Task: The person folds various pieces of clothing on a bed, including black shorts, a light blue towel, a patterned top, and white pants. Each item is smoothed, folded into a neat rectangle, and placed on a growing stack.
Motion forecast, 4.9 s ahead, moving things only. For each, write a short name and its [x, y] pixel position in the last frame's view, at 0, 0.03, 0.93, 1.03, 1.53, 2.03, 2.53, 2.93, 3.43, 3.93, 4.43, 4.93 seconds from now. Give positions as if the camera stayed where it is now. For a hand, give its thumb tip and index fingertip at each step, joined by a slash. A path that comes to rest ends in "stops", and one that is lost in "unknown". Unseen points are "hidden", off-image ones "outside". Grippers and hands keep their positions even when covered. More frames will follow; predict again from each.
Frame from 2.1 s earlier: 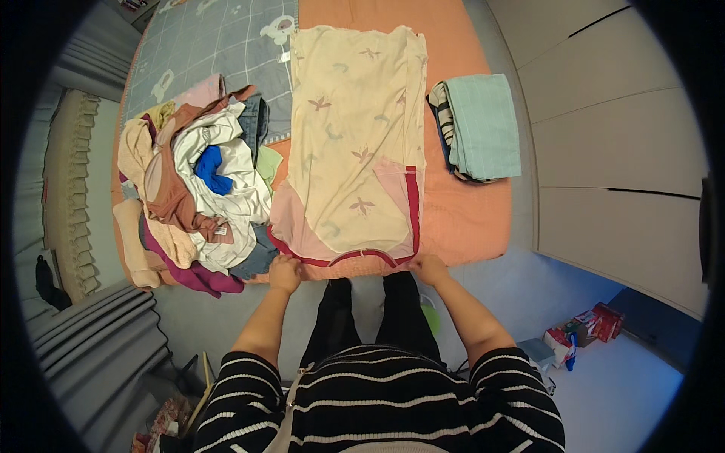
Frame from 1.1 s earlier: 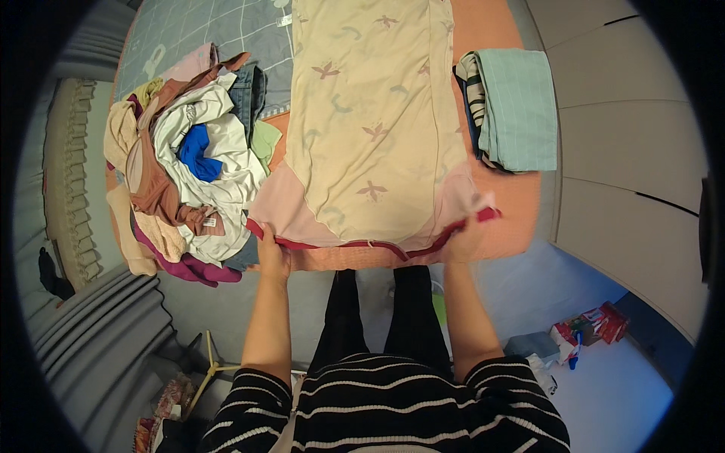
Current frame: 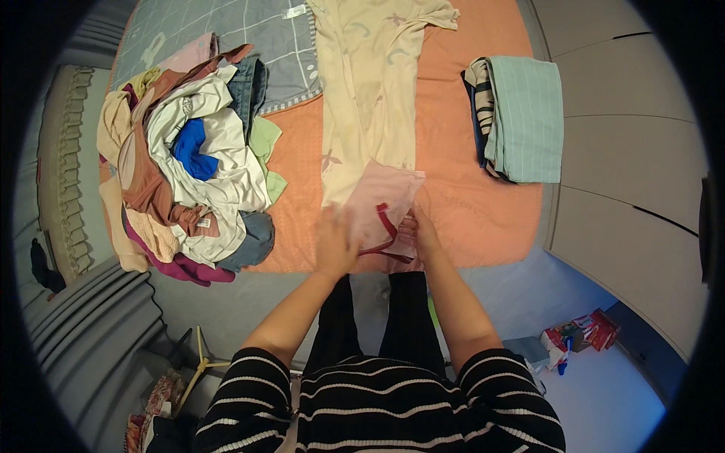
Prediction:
cream patterned top with red trim: [369, 125] [369, 125] [366, 157] [365, 157] [364, 145] [355, 157] [374, 139] [363, 139] [352, 154] [370, 152] [373, 148] [380, 147]
left hand: [360, 241]/[347, 214] [353, 233]/[332, 208] [330, 297]/[334, 297] [313, 261]/[329, 265] [350, 236]/[349, 237] [313, 285]/[305, 292] [380, 227]/[368, 220] [349, 228]/[342, 229] [335, 228]/[326, 221] [348, 232]/[348, 223] [352, 230]/[353, 220] [341, 196]/[321, 180]
right hand: [419, 200]/[403, 210] [416, 200]/[404, 210] [386, 285]/[381, 284] [390, 257]/[381, 254] [387, 224]/[397, 214] [428, 139]/[428, 149] [499, 70]/[495, 79] [407, 56]/[411, 60] [322, 81]/[332, 74] [394, 65]/[393, 70] [396, 60]/[398, 60] [428, 58]/[432, 63]

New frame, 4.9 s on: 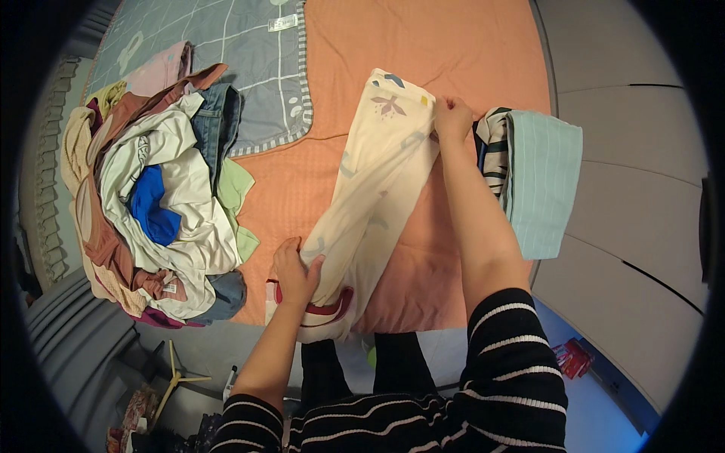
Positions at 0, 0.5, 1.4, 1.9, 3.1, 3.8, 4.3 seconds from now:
cream patterned top with red trim: [368, 206] [370, 205] [360, 212] [339, 206] [355, 191] [351, 227] [343, 306]
left hand: [319, 258]/[298, 239] [327, 261]/[304, 234] [334, 274]/[330, 266] [284, 283]/[278, 284] [305, 289]/[295, 269] [285, 333]/[285, 315] [279, 402]/[283, 398]
right hand: [437, 99]/[440, 105] [450, 153]/[452, 167] [395, 169]/[405, 167] [323, 52]/[331, 56] [343, 234]/[341, 205] [325, 343]/[329, 324] [337, 418]/[336, 412]

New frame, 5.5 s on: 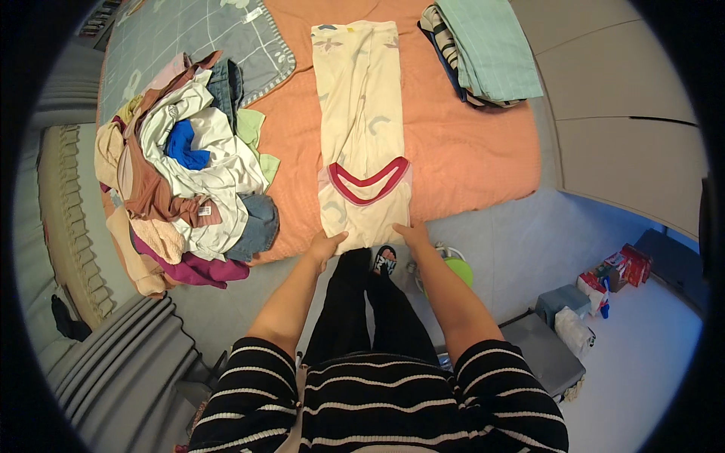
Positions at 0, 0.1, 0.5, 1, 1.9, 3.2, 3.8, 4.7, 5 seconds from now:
cream patterned top with red trim: [361, 138] [364, 140] [366, 156] [365, 128] [374, 133] [500, 33] [488, 39] stops
pink lace bra: [143, 187] [143, 187] [143, 187] [143, 187] [143, 187] [143, 187] [143, 187] [143, 187] [141, 170]
left hand: [347, 234]/[343, 230] [347, 243]/[345, 239] [343, 239]/[343, 243] [321, 170]/[318, 176] [306, 142]/[334, 152] outside [502, 39]/[502, 27] [319, 158]/[310, 137] [159, 187]/[138, 199]
right hand: [393, 225]/[397, 218] [397, 232]/[397, 227] [408, 238]/[404, 237] [410, 169]/[413, 174] [434, 143]/[420, 150] [503, 83]/[495, 85] [477, 61]/[504, 47] [374, 177]/[378, 165] [292, 217]/[296, 198]

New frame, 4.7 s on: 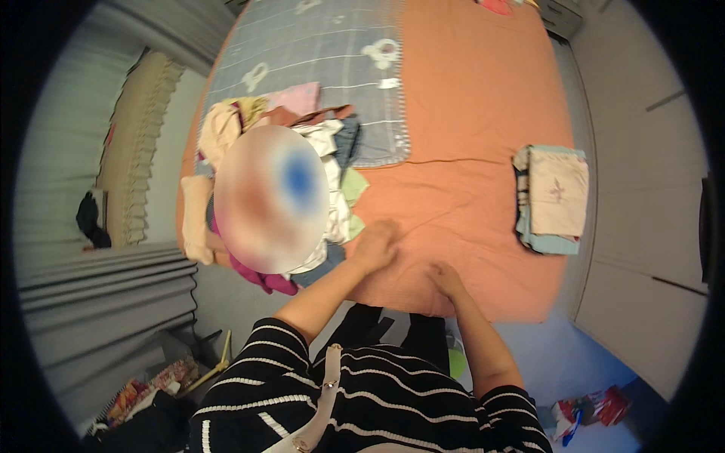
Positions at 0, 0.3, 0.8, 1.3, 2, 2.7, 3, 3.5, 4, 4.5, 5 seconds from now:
pink lace bra: [252, 193] [249, 179] [253, 182] [275, 194] [432, 240] [473, 242] [447, 232] [391, 262] [460, 258] [477, 254] [577, 197]
left hand: [398, 248]/[397, 227] [260, 199]/[237, 198] [263, 212]/[261, 201] [272, 214]/[296, 206] [404, 236]/[419, 215] [444, 242]/[452, 234] [411, 226]/[416, 215] [394, 227]/[438, 234] [397, 204]/[449, 213] [460, 208]/[486, 212] [567, 145]/[552, 129]
right hand: [427, 272]/[433, 262] [358, 277]/[365, 263] [332, 265]/[342, 228] [302, 222]/[292, 208] [457, 261]/[446, 255] [488, 249]/[486, 242] [468, 243]/[463, 239] [391, 298]/[377, 277] [513, 278]/[504, 250] [495, 263]/[483, 249] [571, 241]/[573, 225]

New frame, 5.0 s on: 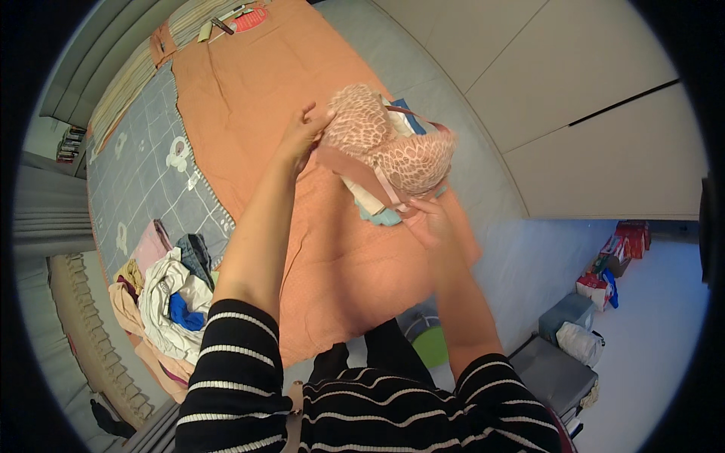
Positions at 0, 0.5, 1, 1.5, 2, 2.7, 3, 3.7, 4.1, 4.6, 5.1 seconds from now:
white T-shirt: [164, 283] [164, 283] [164, 283] [178, 284] [208, 301] [278, 309] [356, 303] [274, 244] [228, 268] [249, 279] [256, 259]
left hand: [331, 114]/[319, 108] [382, 178]/[380, 149] [298, 289]/[286, 268] [172, 326]/[166, 335] [228, 376]/[227, 372] [220, 364]/[206, 330] [287, 375]/[281, 330] [155, 317]/[142, 301] [117, 333]/[127, 326] [154, 355]/[135, 320] [119, 313]/[123, 304]
right hand: [414, 196]/[410, 175] [396, 198]/[417, 174] [348, 227]/[354, 198] [279, 347]/[267, 326] [205, 334]/[206, 329] [160, 433]/[152, 418] [252, 422]/[236, 407] [335, 266]/[317, 249] [300, 252]/[272, 233] [275, 251]/[256, 239] [273, 281]/[284, 271]

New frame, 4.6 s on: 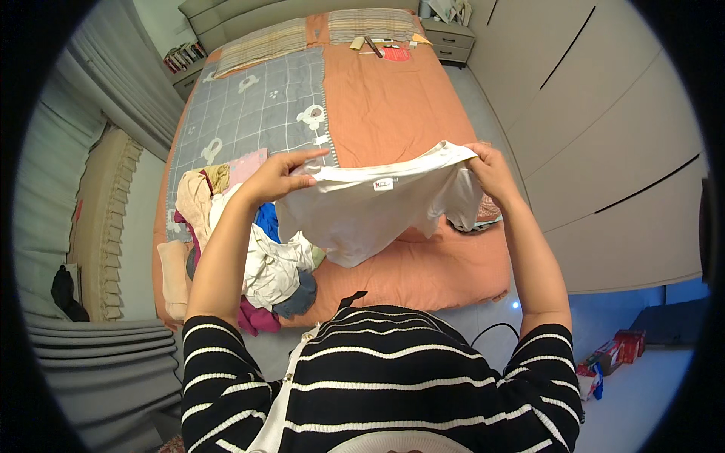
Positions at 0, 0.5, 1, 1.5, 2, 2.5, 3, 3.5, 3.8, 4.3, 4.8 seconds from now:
white T-shirt: [368, 210] [379, 201] [374, 163] [379, 183] [380, 235] [379, 236] [381, 231] [379, 229] [379, 230] stops
left hand: [317, 184]/[328, 152] [299, 145]/[303, 145] [290, 81]/[284, 78] [313, 246]/[317, 236] [344, 314]/[342, 308] [315, 275]/[314, 277] [309, 273]/[304, 274] [335, 270]/[323, 258] [338, 269]/[335, 263] [300, 268]/[294, 264] [342, 306]/[340, 301]
right hand: [468, 157]/[456, 151] [457, 172]/[458, 174] [465, 97]/[463, 92] [454, 236]/[445, 224] [427, 313]/[427, 309] [437, 273]/[447, 268] [444, 271]/[447, 274] [440, 277]/[445, 280] [439, 282]/[444, 286] [455, 278]/[459, 277] [402, 298]/[405, 289]

